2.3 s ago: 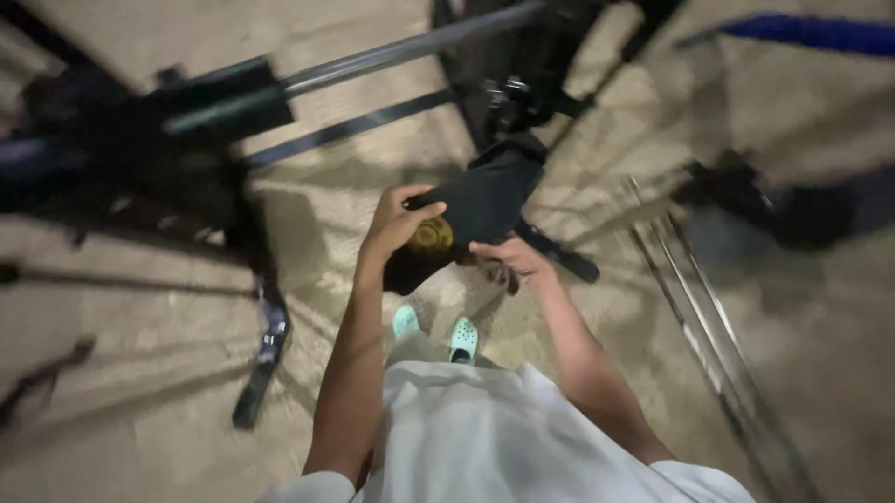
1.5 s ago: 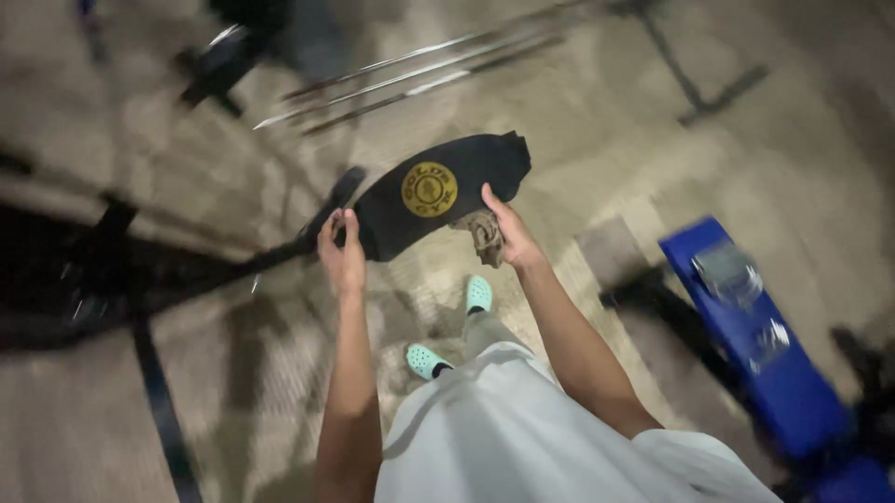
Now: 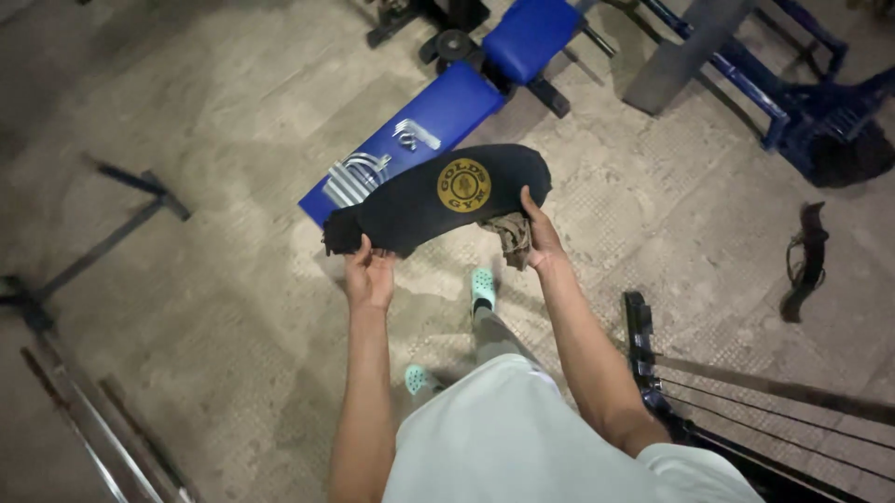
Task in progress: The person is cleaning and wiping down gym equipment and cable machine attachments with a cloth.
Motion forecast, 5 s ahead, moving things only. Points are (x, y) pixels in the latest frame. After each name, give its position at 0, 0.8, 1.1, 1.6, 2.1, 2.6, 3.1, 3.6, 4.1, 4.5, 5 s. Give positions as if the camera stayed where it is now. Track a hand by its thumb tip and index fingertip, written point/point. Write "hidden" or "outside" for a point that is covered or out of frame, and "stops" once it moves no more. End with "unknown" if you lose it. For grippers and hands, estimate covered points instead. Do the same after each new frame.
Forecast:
black Gold's Gym weightlifting belt: (459, 187) (541, 50) outside outside outside outside (473, 45) (463, 86) (454, 81) stops
brown cleaning cloth: (512, 238) (604, 74) (610, 15) outside outside outside (510, 40) (496, 77) (487, 77) (490, 57) (520, 73)
left hand: (367, 237)/(357, 224) (467, 94)/(465, 93) (477, 36)/(472, 31) (483, 8)/(486, 6) (525, 23)/(532, 20) outside (463, 22)/(457, 27) (452, 79)/(446, 83) (450, 70)/(441, 74) (469, 58)/(466, 69) (495, 82)/(493, 89)
right hand: (525, 188)/(497, 192) (614, 28)/(611, 25) outside outside outside outside (484, 27)/(480, 32) (469, 68)/(468, 66) (463, 64)/(462, 60) (471, 42)/(467, 42) (515, 64)/(486, 60)

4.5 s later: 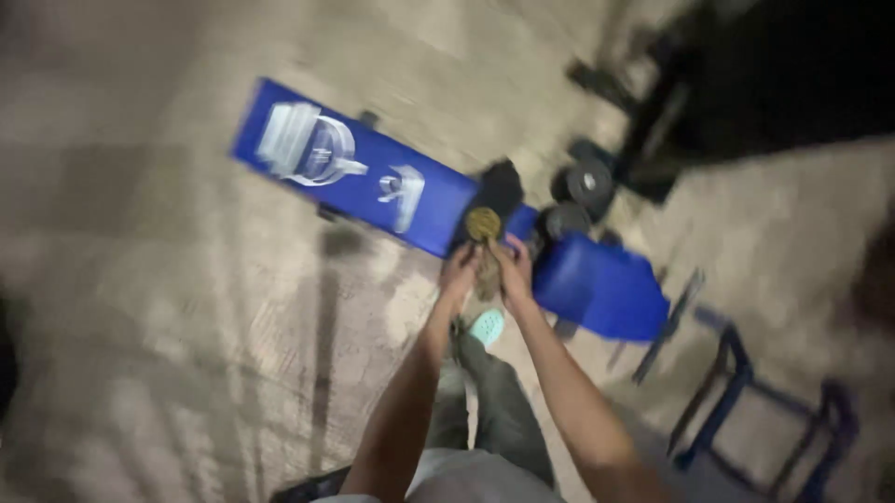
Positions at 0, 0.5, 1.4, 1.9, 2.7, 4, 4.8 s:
brown cleaning cloth: (487, 275) (360, 377) outside outside outside outside outside
left hand: (475, 248)/(473, 245) (338, 344)/(339, 339) outside outside outside outside outside
right hand: (495, 246)/(503, 236) (342, 379)/(341, 331) outside outside outside outside outside

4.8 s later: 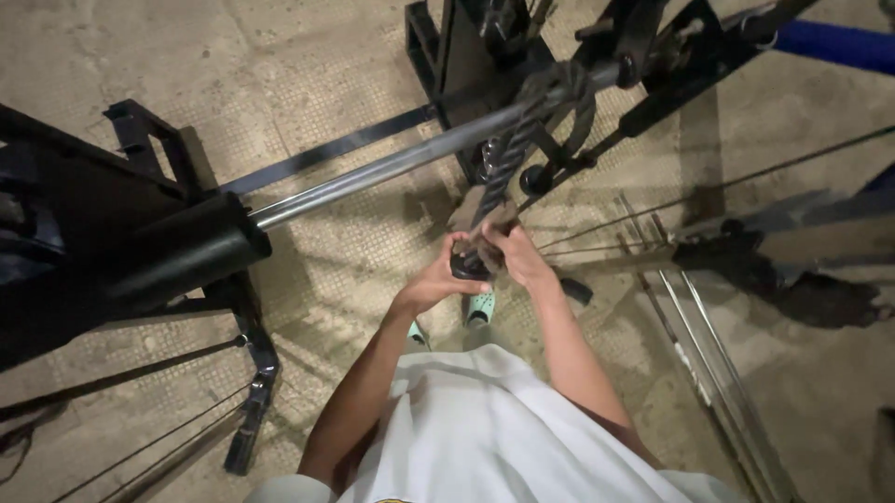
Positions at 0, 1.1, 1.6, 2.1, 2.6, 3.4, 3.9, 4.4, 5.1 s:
brown cleaning cloth: (482, 224) (652, 283) (624, 261) (624, 274) (635, 266) (614, 281) (617, 265) (563, 291) (524, 266)
black triceps rope attachment: (512, 154) (570, 171) (575, 158) (558, 167) (558, 159) (551, 168) (557, 166) (539, 167) (533, 166)
left hand: (484, 288)/(471, 238) (604, 252)/(604, 237) (606, 261)/(606, 230) (602, 265)/(595, 238) (596, 262)/(577, 243) (607, 264)/(589, 245) (590, 264)/(581, 248) (563, 262)/(557, 247) (491, 235)/(545, 251)
right hand: (486, 230)/(483, 215) (652, 304)/(650, 290) (600, 285)/(622, 289) (631, 253)/(608, 241) (609, 277)/(640, 267) (621, 271)/(597, 251) (601, 271)/(623, 254) (566, 272)/(556, 262) (528, 292)/(524, 273)

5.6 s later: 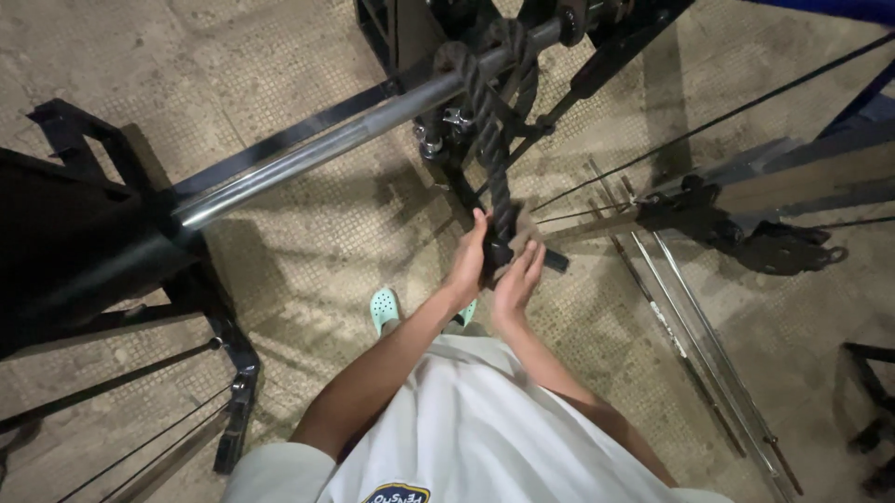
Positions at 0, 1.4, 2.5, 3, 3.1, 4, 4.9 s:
brown cleaning cloth: (520, 240) (447, 205) (441, 200) (428, 162) (425, 162) (425, 185) (426, 216)
black triceps rope attachment: (488, 133) (471, 122) (455, 114) (442, 99) (441, 100) (429, 118) (424, 140)
left hand: (477, 213)/(510, 220) (460, 254)/(452, 224) (453, 268)/(431, 217) (459, 251)/(448, 222) (457, 237)/(442, 216) (442, 237)/(441, 232) (457, 268)/(430, 284)
right hand: (531, 243)/(533, 235) (436, 208)/(434, 198) (434, 191)/(443, 171) (416, 139)/(427, 129) (405, 152)/(424, 142) (397, 188)/(408, 186) (434, 196)/(410, 194)

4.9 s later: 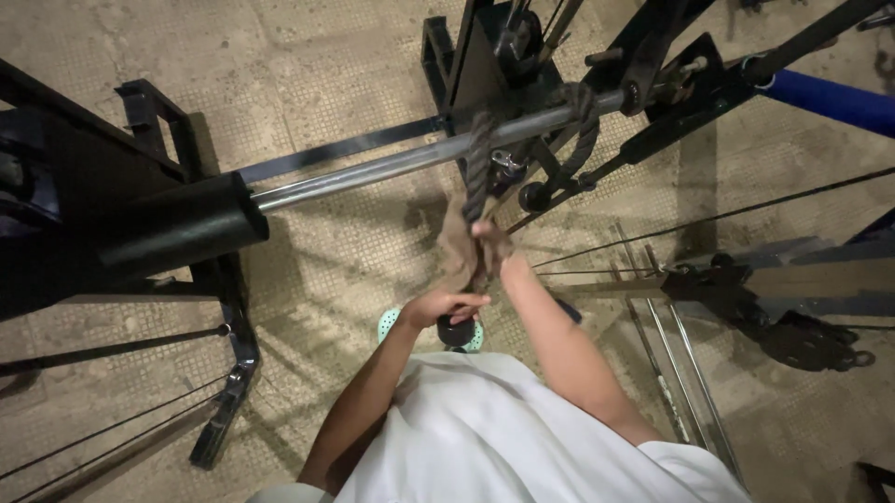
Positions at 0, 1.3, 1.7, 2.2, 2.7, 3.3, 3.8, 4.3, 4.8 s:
brown cleaning cloth: (463, 245) (473, 243) (452, 213) (450, 227) (496, 204) (454, 192) (453, 214) (449, 213) (446, 206)
black triceps rope attachment: (477, 175) (474, 171) (462, 166) (465, 183) (459, 181) (445, 147) (464, 165) (452, 154) (446, 157)
left hand: (486, 299)/(457, 309) (492, 283)/(477, 249) (499, 283)/(493, 277) (486, 278)/(475, 260) (489, 276)/(470, 286) (489, 240)/(467, 206) (486, 259)/(478, 243) (466, 256)/(459, 247) (478, 270)/(472, 260)
right hand: (475, 227)/(451, 222) (452, 235)/(463, 237) (449, 197)/(453, 190) (493, 180)/(452, 180) (548, 169)/(504, 164) (434, 165)/(446, 166) (499, 173)/(496, 174) (445, 184)/(439, 189) (436, 188)/(445, 175)

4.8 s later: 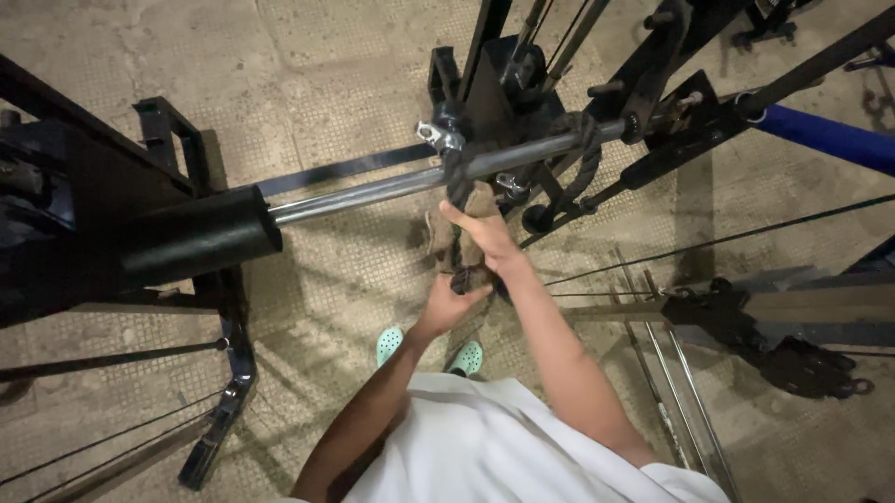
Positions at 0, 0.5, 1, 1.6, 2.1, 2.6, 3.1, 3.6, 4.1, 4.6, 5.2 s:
brown cleaning cloth: (454, 225) (461, 237) (484, 288) (486, 251) (487, 264) (490, 267) (498, 256) (493, 255) (490, 239) (547, 217) (520, 218)
black triceps rope attachment: (456, 179) (448, 195) (457, 239) (473, 270) (462, 260) (474, 270) (473, 264) (468, 261) (474, 275) (519, 217) (506, 218)
left hand: (484, 289)/(477, 278) (467, 290)/(462, 262) (483, 244)/(476, 239) (491, 275)/(480, 229) (493, 274)/(466, 237) (501, 279)/(480, 249) (502, 283)/(477, 243) (500, 272)/(480, 238) (513, 263)/(498, 223) (544, 229)/(534, 182) (531, 244)/(517, 194)
right hand: (446, 207)/(453, 195) (429, 231)/(443, 220) (474, 297)/(485, 272) (484, 290)/(489, 235) (482, 243)/(485, 235) (497, 241)/(492, 244) (485, 254)/(499, 239) (489, 236)/(487, 234) (477, 245)/(489, 227) (552, 191)/(546, 182) (508, 204)/(514, 192)

